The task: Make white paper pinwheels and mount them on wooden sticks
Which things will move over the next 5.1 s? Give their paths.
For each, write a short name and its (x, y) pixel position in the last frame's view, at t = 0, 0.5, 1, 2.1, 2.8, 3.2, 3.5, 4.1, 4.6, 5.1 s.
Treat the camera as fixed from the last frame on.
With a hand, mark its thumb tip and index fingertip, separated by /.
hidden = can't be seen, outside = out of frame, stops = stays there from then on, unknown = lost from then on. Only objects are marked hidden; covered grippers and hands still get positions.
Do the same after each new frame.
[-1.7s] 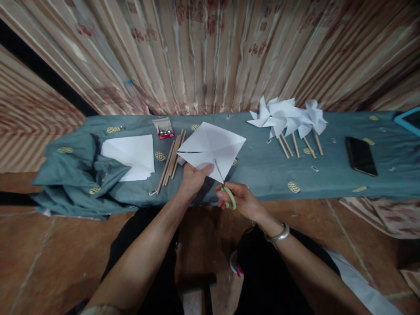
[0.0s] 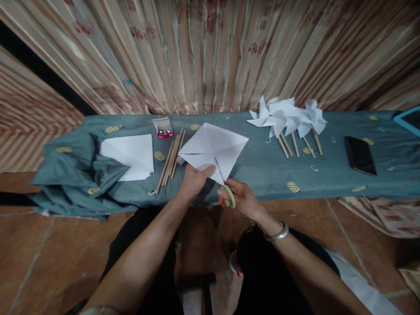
white paper square with diagonal slits: (213, 151) (213, 151) (213, 151) (206, 151) (228, 179) (234, 149) (220, 156) (200, 144) (204, 146) (204, 146)
green-handled scissors: (225, 186) (225, 185) (225, 184) (264, 185) (258, 167) (267, 160) (253, 163) (232, 193) stops
left hand: (216, 167)/(212, 165) (216, 167)/(212, 164) (216, 167)/(212, 165) (208, 166)/(203, 158) (224, 186)/(219, 180) (220, 164)/(221, 166) (231, 170)/(222, 160) (209, 159)/(199, 146) (214, 163)/(204, 147) (213, 163)/(204, 150)
right hand: (215, 192)/(218, 191) (216, 191)/(218, 192) (216, 190)/(218, 195) (269, 193)/(251, 190) (248, 177)/(247, 171) (251, 162)/(252, 159) (239, 166)/(240, 163) (231, 200)/(223, 203) stops

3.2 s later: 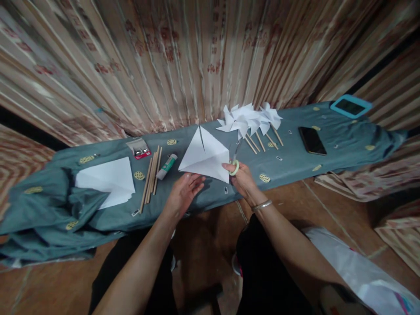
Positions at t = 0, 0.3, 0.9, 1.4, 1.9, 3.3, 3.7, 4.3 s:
white paper square with diagonal slits: (205, 157) (194, 166) (174, 159) (178, 160) (178, 160) (182, 161) stops
green-handled scissors: (234, 161) (223, 166) (208, 197) (208, 196) stops
left hand: (192, 174)/(196, 175) (204, 176)/(197, 168) (184, 171)/(174, 160) (189, 173)/(179, 160) (189, 173)/(180, 163) (190, 175)/(185, 170) (192, 174)/(186, 168) (194, 176)/(188, 168)
right hand: (221, 165)/(223, 163) (210, 171)/(214, 168) (206, 203)/(203, 207) (204, 204)/(203, 207) (204, 204)/(203, 207) (203, 203)/(203, 206) stops

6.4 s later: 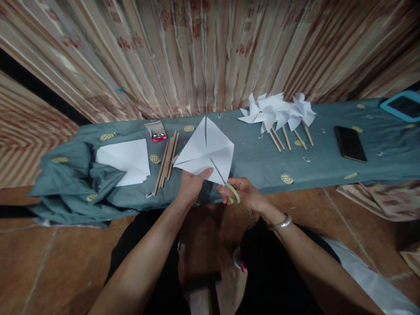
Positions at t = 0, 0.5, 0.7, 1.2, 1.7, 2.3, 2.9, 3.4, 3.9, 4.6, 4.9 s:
white paper square with diagonal slits: (206, 153) (206, 154) (204, 153) (189, 147) (217, 171) (217, 160) (193, 149) (194, 149) (196, 149) stops
green-handled scissors: (226, 184) (226, 184) (225, 186) (243, 184) (253, 160) (244, 159) (231, 177) (220, 193) stops
left hand: (213, 168)/(206, 157) (214, 169)/(206, 158) (212, 167)/(204, 156) (197, 161)/(188, 147) (216, 183)/(213, 174) (214, 169)/(213, 164) (203, 161)/(194, 152) (203, 160)/(194, 151) (204, 160)/(196, 154) (207, 162)/(200, 158) (206, 161)/(200, 156)
right hand: (217, 192)/(220, 195) (216, 192)/(222, 195) (217, 193)/(219, 196) (240, 191)/(235, 190) (240, 172)/(244, 161) (230, 166)/(236, 161) (223, 181)/(222, 183) (215, 196)/(211, 203) (214, 198)/(212, 205) stops

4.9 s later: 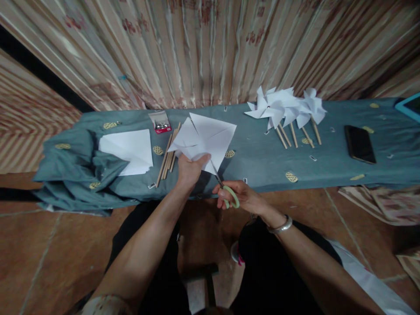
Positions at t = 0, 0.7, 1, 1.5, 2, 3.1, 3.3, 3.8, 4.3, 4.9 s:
white paper square with diagonal slits: (203, 143) (202, 142) (201, 142) (201, 143) (204, 143) (209, 143) (212, 144) (212, 146) stops
left hand: (210, 154)/(203, 149) (209, 153)/(203, 148) (209, 154)/(203, 148) (208, 153)/(202, 148) (208, 156)/(203, 151) (212, 159)/(207, 153) (214, 160)/(209, 155) stops
right hand: (217, 192)/(216, 198) (216, 193)/(216, 197) (215, 193)/(216, 196) (216, 192)/(216, 196) (215, 191)/(217, 196) (215, 189)/(217, 193) (216, 189)/(217, 192) (215, 189)/(216, 186) (216, 187)/(218, 190) (216, 186)/(219, 190)

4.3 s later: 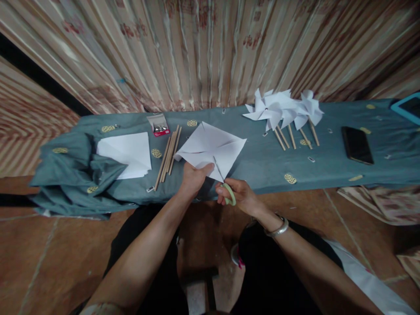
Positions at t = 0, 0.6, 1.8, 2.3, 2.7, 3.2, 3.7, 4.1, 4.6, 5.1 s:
white paper square with diagonal slits: (211, 150) (210, 151) (210, 151) (210, 152) (205, 152) (200, 153) (209, 155) (208, 157) (214, 156) (214, 156)
green-handled scissors: (224, 183) (225, 183) (225, 183) (225, 184) (231, 198) (258, 166) (250, 154) (254, 152) (253, 156) (253, 157)
left hand: (215, 164)/(209, 159) (216, 165)/(210, 159) (216, 164)/(209, 160) (216, 164)/(209, 158) (210, 160)/(203, 153) (201, 166)/(192, 152) (208, 170)/(202, 159) (192, 168)/(181, 148) (219, 183)/(221, 167) (220, 184)/(220, 166)
right hand: (215, 190)/(217, 193) (215, 189)/(218, 193) (214, 188)/(218, 194) (214, 189)/(217, 194) (226, 212)/(232, 207) (258, 173)/(265, 166) (250, 160)/(257, 154) (254, 160)/(261, 154) (253, 156)/(258, 156) (225, 160)/(219, 150)

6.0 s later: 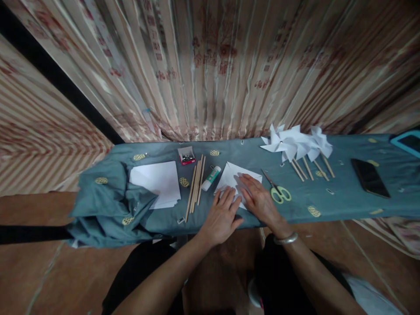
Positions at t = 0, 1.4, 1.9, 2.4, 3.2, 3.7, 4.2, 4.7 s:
white paper square with diagonal slits: (238, 184) (246, 183) stops
green and white glue stick: (211, 178) (239, 181) (257, 177) (258, 180) (252, 181) (244, 179) (244, 180) (261, 175)
white glue stick cap: (205, 186) (224, 183) (213, 177) stops
left hand: (244, 221)/(242, 198) (234, 185)/(228, 178) (221, 179)/(218, 171) (215, 182)/(217, 173) (250, 186)/(241, 172) (245, 181)/(237, 175) (245, 182)/(236, 176) (248, 191)/(244, 177)
right hand: (243, 188)/(237, 177) (246, 184)/(242, 178) (267, 174)/(263, 176) (264, 173)/(263, 177) (260, 183)/(257, 177) (261, 179)/(253, 182) (260, 178)/(253, 187) (266, 172)/(266, 176)

